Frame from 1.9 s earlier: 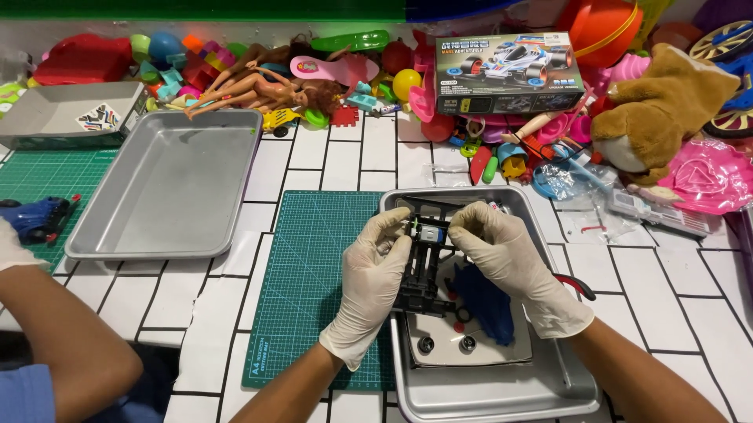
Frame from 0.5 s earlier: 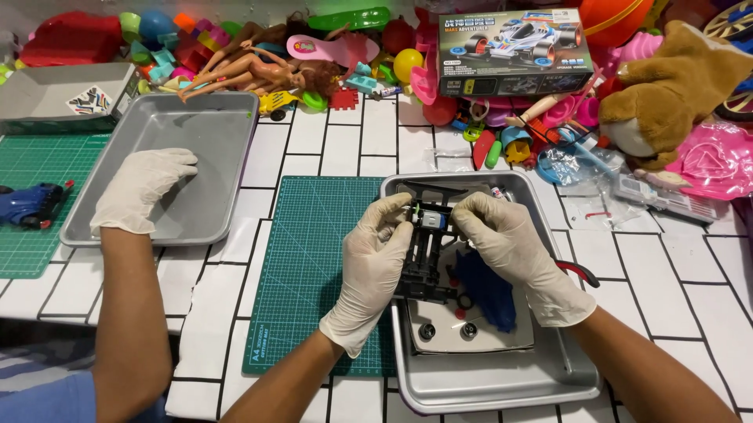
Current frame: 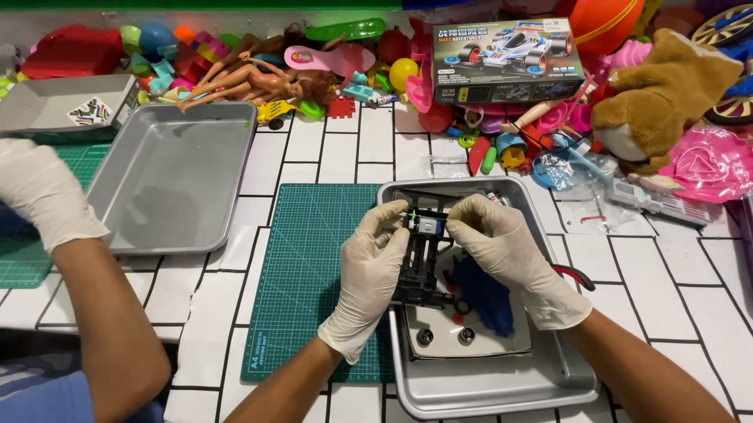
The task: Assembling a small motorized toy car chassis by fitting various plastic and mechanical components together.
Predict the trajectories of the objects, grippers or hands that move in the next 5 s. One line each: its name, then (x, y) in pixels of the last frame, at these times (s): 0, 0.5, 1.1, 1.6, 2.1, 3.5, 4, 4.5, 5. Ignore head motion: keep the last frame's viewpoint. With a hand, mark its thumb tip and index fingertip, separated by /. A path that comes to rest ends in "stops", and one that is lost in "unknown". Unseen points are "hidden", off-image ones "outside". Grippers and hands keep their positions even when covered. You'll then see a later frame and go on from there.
black toy car chassis: (422, 250) (421, 250) (369, 215) (375, 219) (375, 218) (397, 233) stops
black wheel hub: hidden hidden (400, 246) (400, 246) hidden (431, 202) stops
left hand: (408, 233)/(408, 204) (406, 229)/(405, 200) (344, 198)/(337, 174) (357, 201)/(353, 176) (354, 201)/(349, 178) (380, 213)/(381, 187) (381, 214)/(382, 188) (385, 214)/(386, 192) (387, 214)/(386, 193)
right hand: (442, 224)/(446, 224) (453, 216)/(448, 224) (455, 234)/(449, 223) (479, 237)/(482, 226) (410, 251)/(407, 238) (423, 210)/(424, 188) (423, 210)/(422, 189) (426, 210)/(425, 191) (427, 212)/(427, 194)

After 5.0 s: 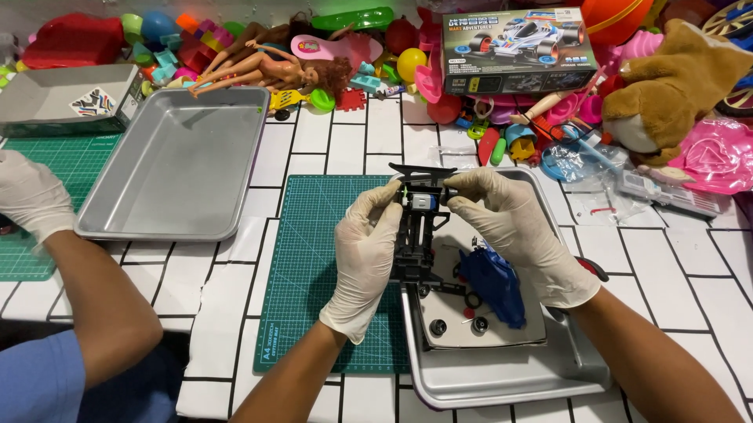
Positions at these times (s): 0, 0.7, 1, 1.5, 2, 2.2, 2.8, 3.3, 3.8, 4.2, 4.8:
black toy car chassis: (416, 227) (408, 218) (421, 216) (460, 223) (433, 196) (397, 165) (385, 173) (385, 175) (404, 187) stops
black wheel hub: (448, 194) (437, 183) (434, 175) (426, 196) hidden hidden hidden hidden hidden hidden hidden
black wheel hub: (421, 272) (421, 272) (421, 272) (421, 272) (421, 272) (421, 272) (434, 249) (446, 227) (434, 224) stops
left hand: (403, 204)/(402, 183) (392, 200)/(381, 174) (403, 207)/(379, 178) (415, 212)/(410, 173) (410, 207)/(396, 177) (381, 198)/(359, 166) (395, 205)/(381, 175) (388, 194)/(383, 181) (413, 207)/(409, 196) (412, 204)/(407, 194) (415, 209)/(412, 203)
right hand: (442, 202)/(442, 184) (440, 197)/(441, 173) (434, 217)/(432, 210) (468, 207)/(462, 195) (501, 162)/(499, 134) (490, 203)/(488, 212) (423, 294)/(420, 275) (448, 240)/(438, 224) (438, 234)/(433, 218) (439, 232)/(432, 218) (431, 229)/(428, 217)

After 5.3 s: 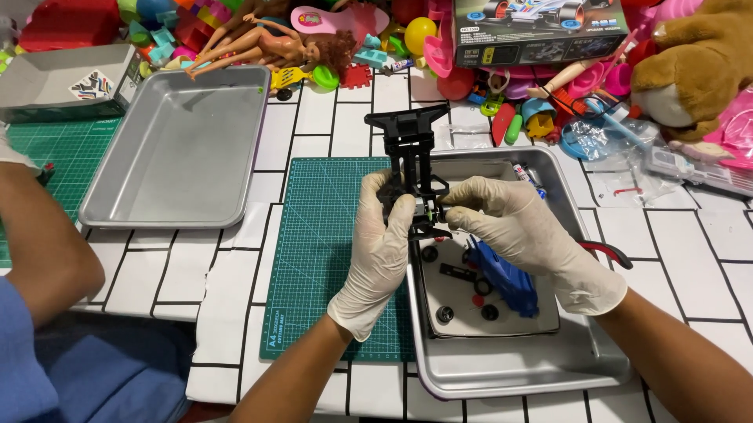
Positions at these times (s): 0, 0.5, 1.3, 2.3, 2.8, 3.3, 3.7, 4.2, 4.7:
black toy car chassis: (413, 172) (415, 171) (411, 172) (402, 178) (394, 177) (398, 179) (395, 176) (405, 181) (406, 197)
black wheel hub: (442, 214) (442, 213) (443, 212) (447, 203) (431, 211) (438, 215) (435, 212) (445, 198) hidden
black rubber tire: hidden hidden hidden hidden hidden (450, 206) (445, 208) (454, 192) (455, 189)
left hand: (427, 195)/(421, 189) (415, 190)/(410, 183) (416, 192)/(414, 187) (418, 181)/(410, 174) (394, 173)/(400, 169) (402, 176)/(411, 180) (394, 178)/(403, 179) (414, 194)/(413, 177) (447, 211)/(427, 185)
right hand: (439, 215)/(435, 202) (444, 218)/(437, 206) (439, 214)/(436, 206) (451, 201)/(444, 188) (512, 210)/(502, 199) (452, 217)/(452, 200) (443, 218)/(444, 202) (446, 210)/(455, 188) (452, 202)/(456, 176)

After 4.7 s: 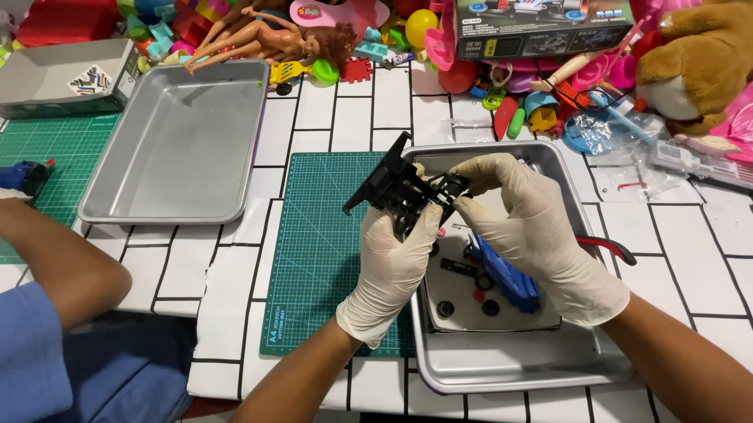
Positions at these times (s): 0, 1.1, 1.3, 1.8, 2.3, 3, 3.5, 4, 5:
black toy car chassis: (406, 193) (426, 208) (448, 195) (426, 245) (428, 251) (438, 254) (437, 250) (440, 257) (431, 200)
black rubber tire: (455, 184) (461, 182) (477, 164) (453, 200) (451, 200) (448, 212) (456, 200) (450, 215) (476, 172)
left hand: (447, 206)/(427, 181) (452, 220)/(437, 179) (441, 231)/(448, 163) (451, 211)/(442, 189) (447, 204)/(452, 185) (437, 215)/(449, 205) (459, 210)/(456, 176) (441, 217)/(449, 201) (448, 214)/(447, 168)
right hand: (452, 197)/(457, 171) (470, 189)/(464, 171) (487, 169)/(485, 152) (455, 206)/(458, 188) (456, 206)/(455, 187) (456, 206)/(449, 200) (460, 200)/(459, 166) (460, 200)/(456, 196) (489, 183)/(483, 154)

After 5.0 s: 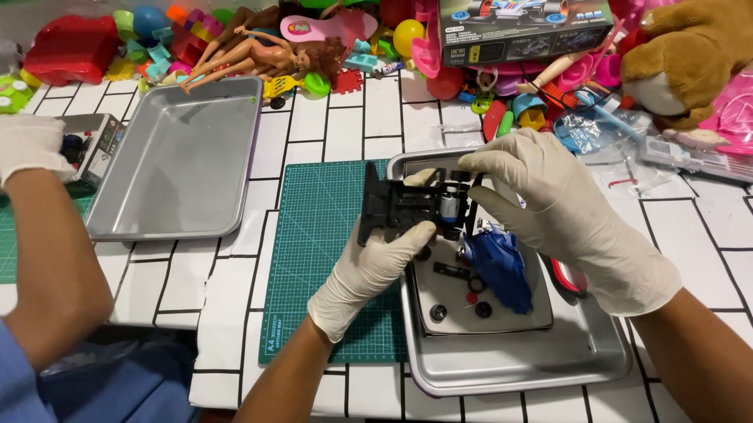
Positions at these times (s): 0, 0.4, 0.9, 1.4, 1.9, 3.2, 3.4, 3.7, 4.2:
black toy car chassis: (418, 206) (390, 194) (458, 243) (413, 224) (416, 230) (433, 234) (441, 229) (444, 221) (443, 232)
black rubber tire: (460, 176) (428, 143) (439, 200) hidden hidden hidden hidden hidden hidden
black rubber tire: (422, 253) (422, 253) hidden hidden hidden (450, 190) (451, 188) (456, 184) (450, 201)
left hand: (433, 219)/(432, 174) (416, 211)/(396, 157) (415, 203)/(441, 183) (392, 189)/(382, 171) (405, 197)/(387, 181) (418, 213)/(403, 200) (429, 219)/(411, 206) (433, 223)/(411, 212) (398, 202)/(413, 182)
right hand: (475, 187)/(465, 159) (468, 185)/(461, 136) (476, 188)/(479, 180) (446, 215)/(440, 205) (424, 276)/(417, 252) (439, 207)/(446, 177) (439, 203)/(448, 172) (439, 201)/(446, 169) (448, 206)/(447, 185)

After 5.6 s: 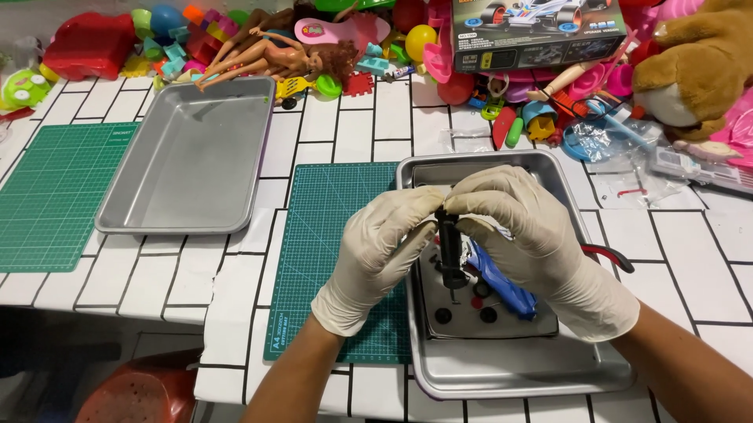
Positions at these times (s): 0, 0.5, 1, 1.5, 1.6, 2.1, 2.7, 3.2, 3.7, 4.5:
black toy car chassis: (451, 248) (452, 254) (448, 250) (453, 250) (456, 252) (456, 249) (455, 254) (448, 254) (460, 223) (451, 243)
black rubber tire: (447, 215) (447, 222) (445, 221) (447, 218) (447, 219) (448, 214) (449, 221) (445, 219) (473, 181) (463, 198)
left hand: (441, 219)/(445, 196) (439, 226)/(444, 207) (435, 220)/(443, 210) (437, 220)/(441, 205) (439, 224)/(440, 205) (437, 225)/(427, 193) (439, 225)/(435, 193) (430, 223)/(423, 180) (452, 222)/(451, 186) (415, 196)/(435, 193)
right hand: (454, 217)/(447, 204) (454, 217)/(450, 208) (456, 218)/(444, 208) (457, 218)/(450, 202) (459, 216)/(448, 208) (462, 219)/(454, 211) (455, 220)/(451, 213) (451, 216)/(448, 209) (470, 179)/(470, 161) (482, 177)/(463, 192)

